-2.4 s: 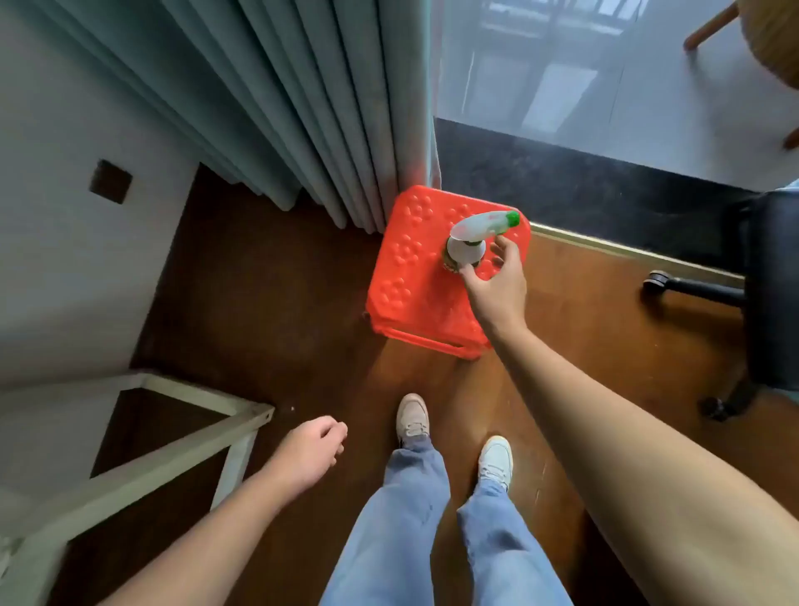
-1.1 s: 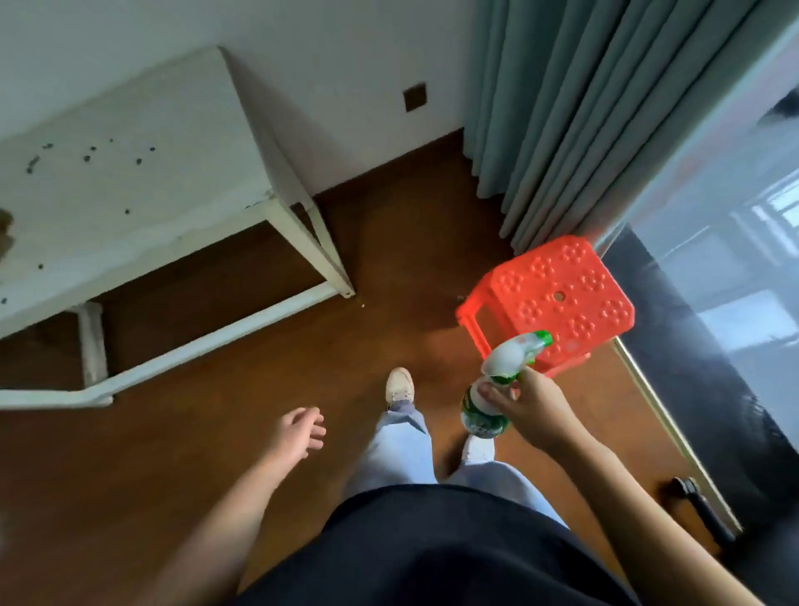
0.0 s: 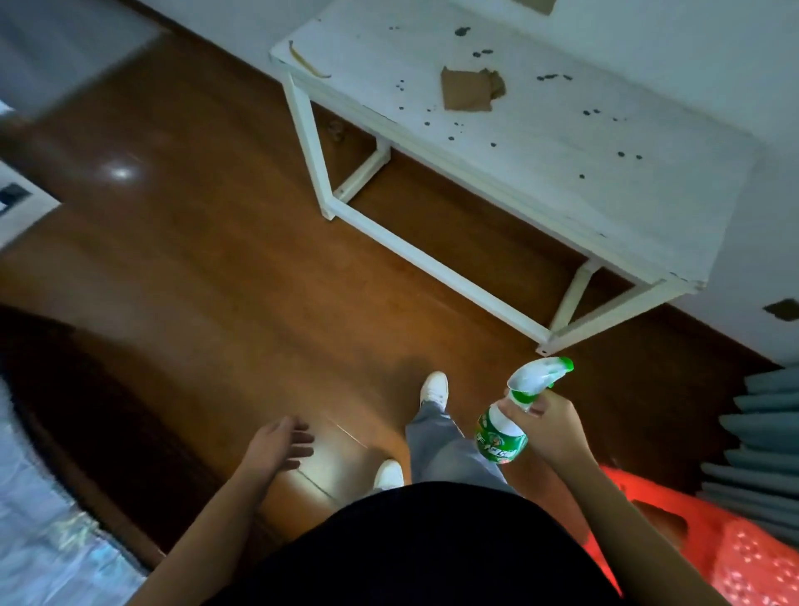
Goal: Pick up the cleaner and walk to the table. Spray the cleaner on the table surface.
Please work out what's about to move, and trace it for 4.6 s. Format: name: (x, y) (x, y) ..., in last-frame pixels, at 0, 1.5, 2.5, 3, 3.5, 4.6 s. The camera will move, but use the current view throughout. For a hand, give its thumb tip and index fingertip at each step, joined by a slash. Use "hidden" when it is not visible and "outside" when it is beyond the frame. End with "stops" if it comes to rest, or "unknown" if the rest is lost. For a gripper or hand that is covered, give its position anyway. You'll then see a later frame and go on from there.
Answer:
green and white spray bottle: (509, 419) (404, 137) (426, 45) (456, 42) (506, 64) (475, 89)
left hand: (295, 421)/(308, 435) (293, 121)/(298, 134) (396, 53)/(404, 53) (385, 80)/(392, 80) (399, 71)/(399, 77) (396, 85)/(399, 79)
right hand: (500, 403)/(509, 401) (394, 128)/(408, 133) (433, 25)/(441, 41) (465, 25)/(470, 40) (511, 47)/(513, 58) (477, 64)/(478, 73)

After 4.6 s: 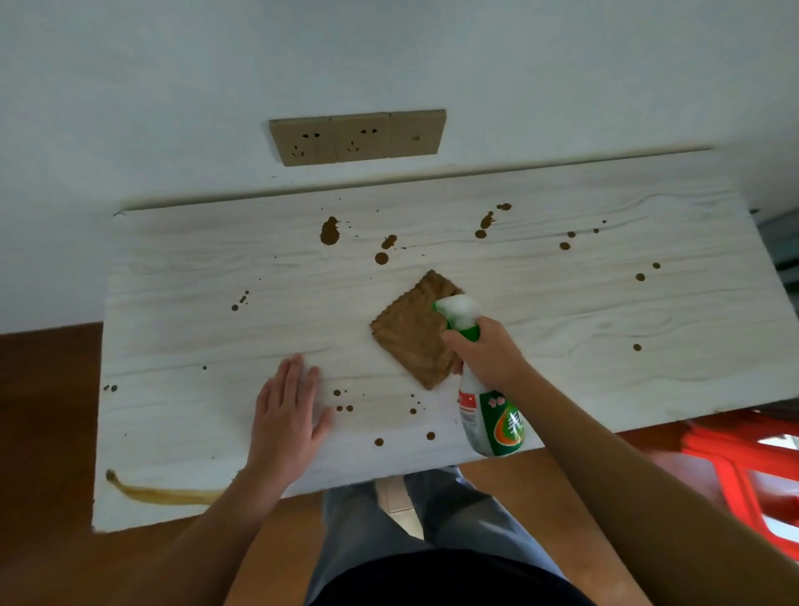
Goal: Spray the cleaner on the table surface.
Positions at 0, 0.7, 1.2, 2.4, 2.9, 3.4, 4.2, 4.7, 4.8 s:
green and white spray bottle: (481, 385) (478, 425) (470, 422) (488, 457) (488, 440) (511, 437) (417, 370) (214, 236) (214, 237)
left hand: (331, 409)/(312, 375) (324, 409)/(311, 371) (326, 408)/(311, 371) (325, 409)/(312, 371) (327, 409)/(312, 372) (327, 408)/(312, 371) (281, 399)/(277, 378) (257, 423)/(250, 387) (260, 424)/(250, 387)
right hand: (444, 335)/(450, 340) (451, 361)/(457, 372) (438, 360)/(444, 370) (460, 380)/(470, 401) (463, 367)/(471, 390) (494, 360)/(494, 381) (376, 310)/(384, 303) (195, 210)/(216, 207) (195, 213)/(217, 209)

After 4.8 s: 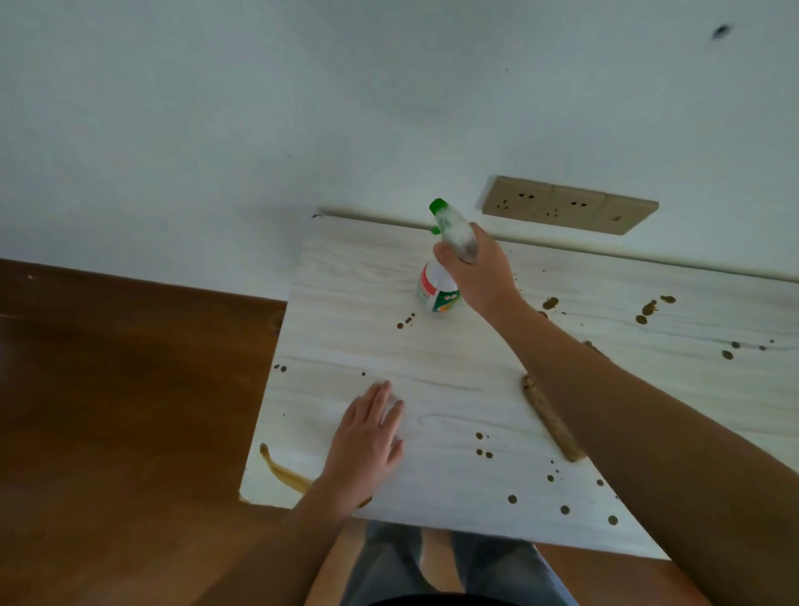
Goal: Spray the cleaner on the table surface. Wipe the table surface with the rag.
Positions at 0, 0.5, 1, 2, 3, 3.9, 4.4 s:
green and white spray bottle: (443, 269) (487, 298) (488, 300) (485, 291) stops
brown rag: (558, 410) (558, 410) (558, 410) (568, 397) (590, 374) (491, 399) (456, 418)
left hand: (400, 444)/(397, 404) (399, 448)/(395, 407) (401, 443)/(395, 401) (460, 452)/(444, 417) (468, 455)/(445, 416) (388, 443)/(365, 408) (371, 445)/(351, 408)
right hand: (436, 244)/(446, 244) (483, 282)/(497, 277) (465, 324)/(498, 298) (606, 391)/(621, 378) (590, 387)/(592, 384) (477, 427)/(463, 388) (452, 436)/(443, 394)

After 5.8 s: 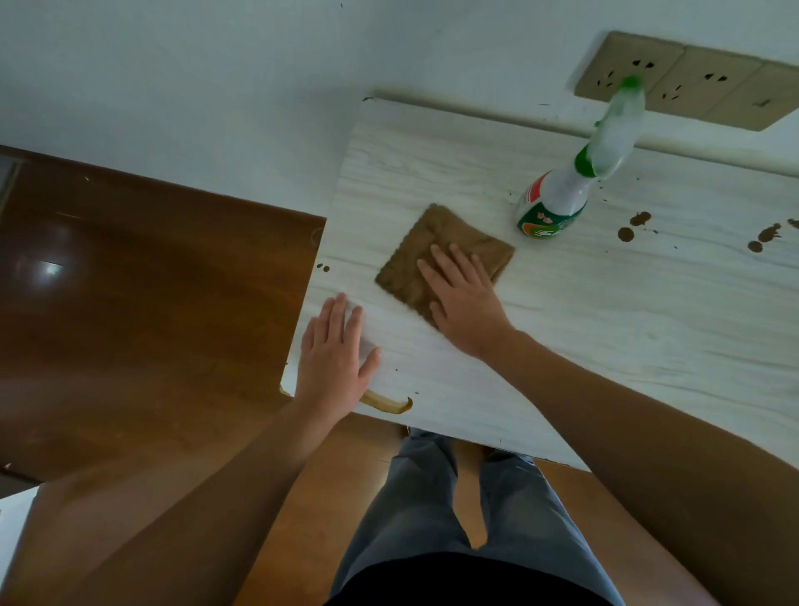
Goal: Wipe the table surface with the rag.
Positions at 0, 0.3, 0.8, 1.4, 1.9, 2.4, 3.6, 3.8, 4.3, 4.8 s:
brown rag: (442, 264) (450, 277) (405, 278) (428, 214) (463, 330) (430, 221) (347, 301) (349, 256) (352, 357) (368, 376)
left hand: (377, 348)/(354, 309) (376, 347)/(354, 308) (378, 347)/(356, 305) (377, 346)/(355, 308) (378, 347)/(353, 310) (378, 344)/(353, 309) (295, 382)/(294, 351) (289, 395)/(290, 363) (278, 405)/(284, 368) (290, 361)/(298, 326)
right hand: (433, 304)/(426, 261) (446, 317)/(440, 274) (401, 320)/(393, 279) (419, 253)/(416, 214) (457, 367)/(452, 328) (419, 249)/(416, 213) (342, 331)/(332, 292) (338, 282)/(337, 244) (351, 393)/(338, 354) (360, 412)/(350, 373)

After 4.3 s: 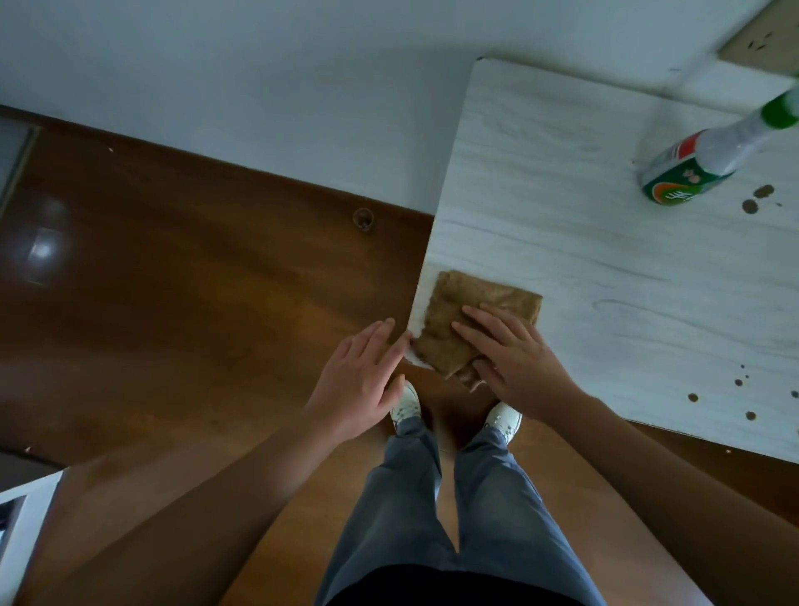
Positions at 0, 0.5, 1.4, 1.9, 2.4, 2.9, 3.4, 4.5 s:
green and white spray bottle: (714, 152) (714, 152) (714, 152) (714, 152) (714, 152) (714, 152) (714, 152) (561, 53)
brown rag: (477, 325) (493, 345) (567, 334) (569, 342) (525, 327) (643, 293) (662, 254) (638, 269)
left hand: (400, 374)/(401, 336) (415, 327)/(418, 292) (447, 344)/(445, 310) (452, 343)/(449, 309) (456, 346)/(450, 310) (520, 302)/(507, 267) (548, 272)/(537, 235) (545, 274)/(534, 236)
right hand: (478, 362)/(460, 322) (486, 382)/(475, 341) (554, 359)/(557, 322) (563, 373)/(566, 333) (514, 362)/(513, 324) (622, 317)/(642, 283) (647, 269)/(666, 236) (543, 100)/(571, 63)

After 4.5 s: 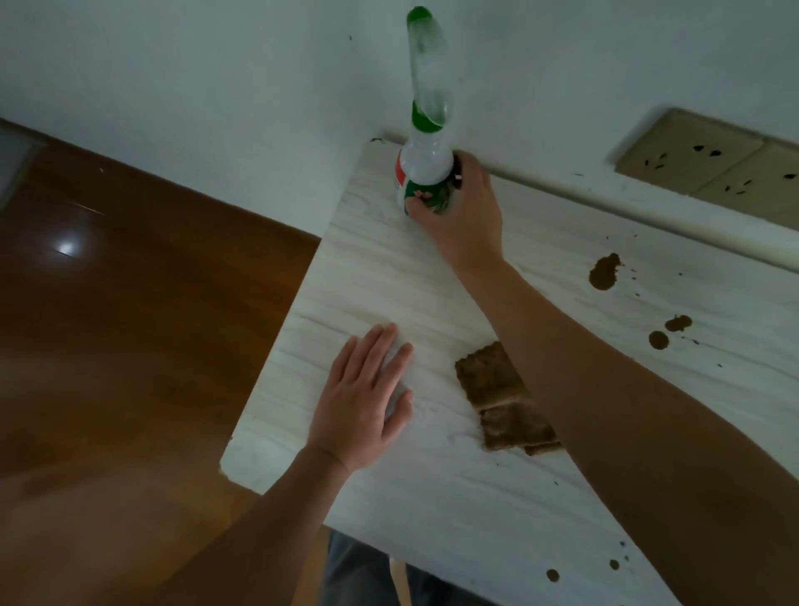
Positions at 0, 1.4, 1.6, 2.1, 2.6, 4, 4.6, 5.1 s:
green and white spray bottle: (427, 152) (398, 148) stops
brown rag: (509, 400) (480, 306) (558, 306) (470, 271) (591, 242) (490, 231) (497, 234) (504, 211)
right hand: (406, 201)/(447, 161) (469, 345)/(468, 301) (544, 333)/(556, 291) (462, 312)/(456, 271) (558, 258)/(574, 224) (469, 259)/(468, 224) (473, 263)/(478, 224) (489, 229)/(484, 188)

